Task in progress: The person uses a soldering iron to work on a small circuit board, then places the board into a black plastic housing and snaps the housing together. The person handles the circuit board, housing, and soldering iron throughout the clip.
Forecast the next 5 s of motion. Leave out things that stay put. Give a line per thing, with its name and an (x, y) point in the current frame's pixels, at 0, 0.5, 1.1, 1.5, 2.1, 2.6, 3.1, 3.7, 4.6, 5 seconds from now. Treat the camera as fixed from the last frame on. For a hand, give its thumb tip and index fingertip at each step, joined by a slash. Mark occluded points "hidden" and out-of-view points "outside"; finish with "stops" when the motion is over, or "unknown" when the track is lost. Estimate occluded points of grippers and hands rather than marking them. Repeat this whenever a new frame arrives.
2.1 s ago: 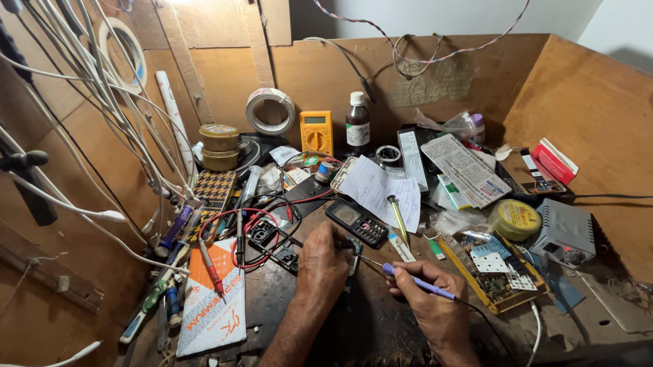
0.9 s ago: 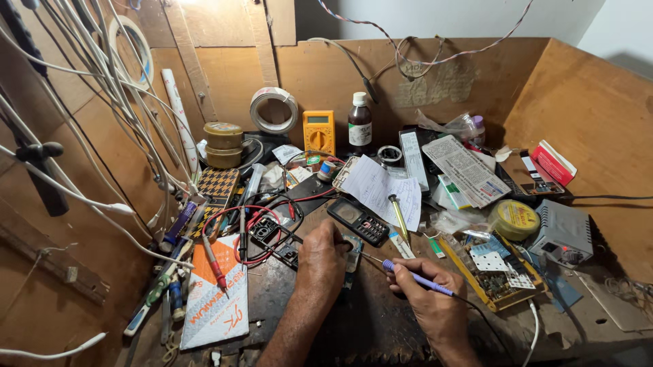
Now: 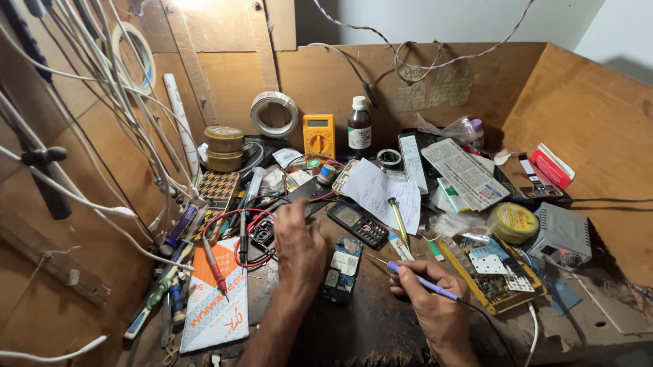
purple soldering iron: (421, 280) (426, 279) (422, 278) (423, 278) (404, 278) (403, 277) (402, 276) stops
phone circuit board with screen: (342, 270) (353, 265) (342, 251) (342, 258) (334, 258) (332, 256) (331, 256) stops
small round black speaker: (322, 228) (306, 210) stops
left hand: (317, 219)/(310, 206) (356, 249)/(350, 246) (337, 241)/(324, 227) (343, 268)/(328, 240) (338, 268)/(321, 239) (336, 268)/(320, 239) (334, 267)/(318, 239) (333, 267)/(315, 237) stops
right hand: (403, 267)/(398, 263) (409, 264)/(403, 261) (404, 265)/(399, 260) (404, 265)/(399, 259) (386, 270)/(382, 262) (384, 268)/(380, 261) (384, 267)/(380, 261) stops

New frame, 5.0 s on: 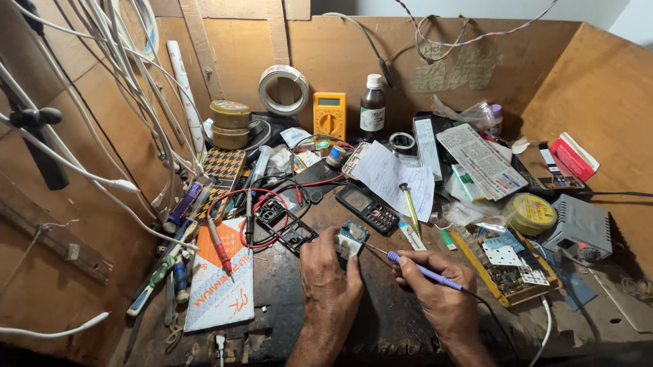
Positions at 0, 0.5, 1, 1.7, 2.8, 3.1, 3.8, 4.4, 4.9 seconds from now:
purple soldering iron: (423, 271) (436, 271) (434, 276) (424, 274) (452, 269) (458, 268) (451, 264) (448, 271) (430, 268)
phone circuit board with screen: (348, 246) (349, 247) (352, 250) (348, 249) (365, 251) (363, 249) (358, 247) (355, 250) (351, 249)
left hand: (352, 258)/(332, 226) (352, 258)/(334, 227) (359, 255)/(339, 236) (354, 255)/(334, 237) (354, 235)/(371, 206) (363, 233)/(377, 217) (354, 237)/(339, 224) (357, 244)/(345, 238) (352, 243)/(343, 236)
right hand: (404, 261)/(399, 254) (418, 258)/(412, 254) (415, 265)/(408, 258) (404, 265)/(397, 257) (435, 255)/(427, 247) (443, 254)/(436, 246) (428, 253)/(427, 241) (426, 259)/(421, 254) (407, 262)/(404, 251)

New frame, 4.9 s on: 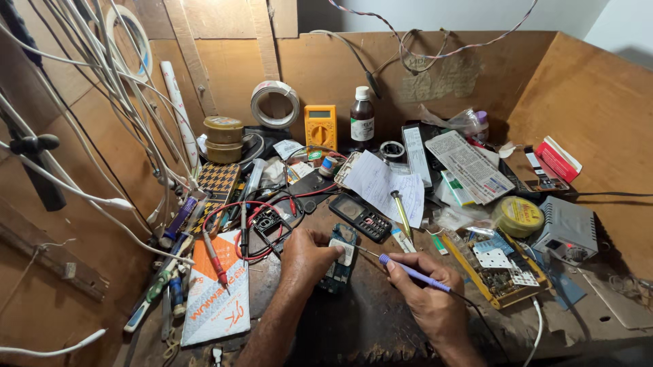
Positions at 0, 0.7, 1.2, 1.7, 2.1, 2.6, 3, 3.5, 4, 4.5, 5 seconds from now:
purple soldering iron: (413, 273) (412, 274) (412, 273) (410, 272) (409, 272) (406, 272) (405, 272) (430, 277) outside outside outside
phone circuit board with screen: (340, 257) (339, 258) (339, 257) (338, 257) (337, 257) (337, 256) (335, 256) (336, 260) (471, 282) (466, 298) (414, 294)
left hand: (340, 251)/(332, 245) (339, 251)/(331, 244) (339, 251)/(330, 244) (338, 250)/(329, 244) (337, 249)/(328, 242) (338, 249)/(328, 242) (337, 249)/(329, 242) (335, 254)/(328, 246) (477, 274)/(466, 257) (473, 288)/(470, 279) (414, 279)/(411, 276)
right hand: (392, 268)/(388, 257) (388, 267)/(387, 258) (390, 265)/(388, 257) (390, 264)/(390, 255) (387, 265)/(387, 256) (385, 267)/(383, 257) (384, 266)/(382, 257) (409, 263)/(408, 256) outside outside (594, 256)/(580, 267)

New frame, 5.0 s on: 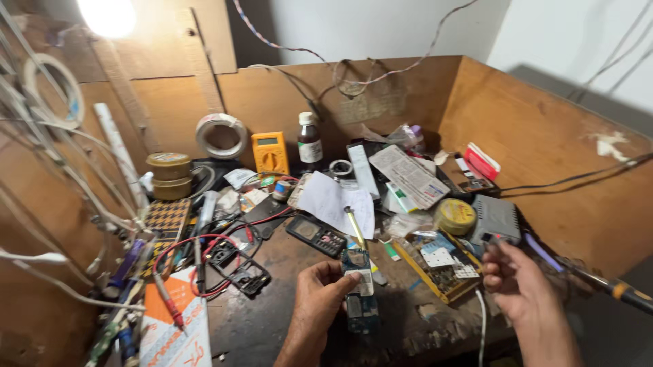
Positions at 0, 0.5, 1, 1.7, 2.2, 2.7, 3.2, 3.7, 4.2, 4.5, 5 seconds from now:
phone circuit board with screen: (359, 290) (340, 290) (334, 278) (320, 278) (323, 284) (327, 285) (331, 284) (330, 284) (337, 276) (357, 266) (325, 262)
black plastic phone back housing: (238, 267) (238, 267) (238, 267) (238, 267) (238, 267) (249, 271) (261, 273) (263, 273) (239, 223) (293, 254) (295, 265)
left hand: (356, 276)/(356, 274) (329, 280)/(330, 279) (326, 268)/(323, 262) (313, 272)/(312, 258) (258, 261)/(253, 254) (241, 254)/(195, 241) (265, 267)/(221, 245) (266, 268)/(223, 247) (243, 214)/(239, 213) (273, 235)/(277, 229) (254, 236)/(271, 237)
right hand: (499, 237)/(492, 247) (343, 282)/(341, 284) (340, 282)/(348, 270) (325, 292)/(320, 274) (317, 297)/(323, 273) (322, 299)/(329, 275) (324, 298)/(332, 275) (325, 296)/(334, 275) (330, 287)/(339, 267) (348, 269)/(347, 256) (326, 255)/(319, 252)

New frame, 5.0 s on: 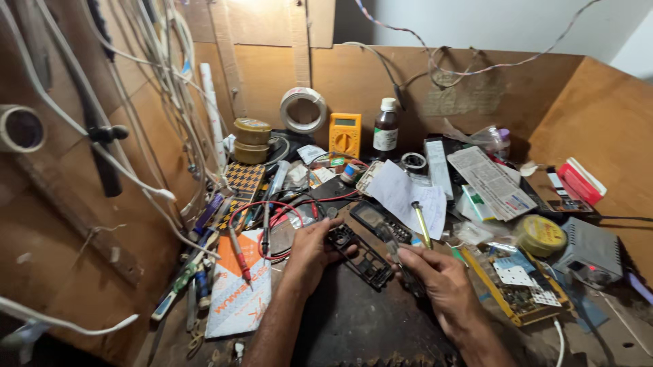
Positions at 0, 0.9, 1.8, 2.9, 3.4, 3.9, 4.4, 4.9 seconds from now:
phone circuit board with screen: (402, 262) (358, 242) (352, 243) (343, 249) (351, 252) (353, 254) (352, 255) (355, 259)
black plastic phone back housing: (360, 256) (347, 258) (346, 258) (340, 254) (351, 257) (355, 258) (357, 260) (359, 264)
left hand: (327, 220)/(342, 223) (323, 223)/(338, 224) (322, 224)/(338, 222) (327, 224)/(339, 226) (338, 235)/(336, 222) (343, 236)/(340, 221) (345, 239)/(340, 219) (346, 242)/(342, 223)
right hand: (405, 255)/(395, 250) (364, 240)/(359, 234) (361, 241)/(355, 236) (340, 260)/(346, 242) (355, 264)/(366, 240) (358, 282)/(371, 257) (357, 285)/(374, 262) (358, 290)/(376, 265)

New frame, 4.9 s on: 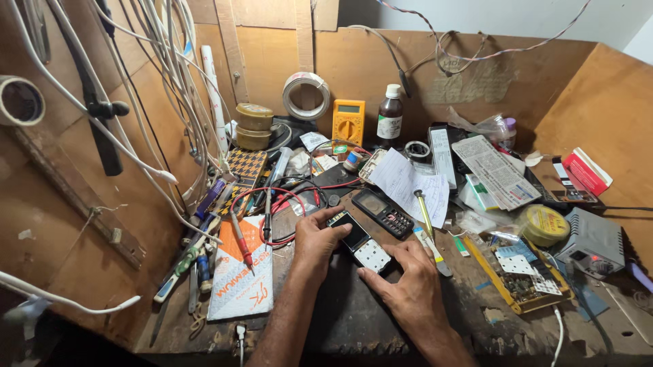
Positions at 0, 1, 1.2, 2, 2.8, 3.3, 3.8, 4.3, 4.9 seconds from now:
phone circuit board with screen: (359, 242) (372, 240) (371, 239) (385, 254) stops
black plastic phone back housing: (362, 247) (375, 246) (373, 245) (388, 264) stops
black phone front cover: (383, 213) (383, 213) (380, 208) (389, 197) (341, 215) (361, 206) (361, 207) (371, 203) (374, 213)
rubber phone keypad: (397, 222) (397, 222) (393, 217) (404, 206) (407, 220) (370, 218) (371, 224) (382, 223) (388, 232)
left hand: (349, 227)/(345, 207) (368, 248)/(366, 229) (371, 253)/(368, 233) (362, 226)/(346, 205) (317, 203)/(342, 194) (347, 195)/(366, 192) (342, 199)/(361, 187) (361, 214)/(362, 209) (371, 226)/(367, 223)
right hand: (361, 273)/(380, 249) (374, 264)/(394, 237) (397, 235)/(407, 220) (398, 211)/(408, 209) (399, 229)/(420, 216) (375, 228)/(372, 213) (380, 221)/(381, 213) (391, 215)/(385, 215) (381, 241)/(386, 212)

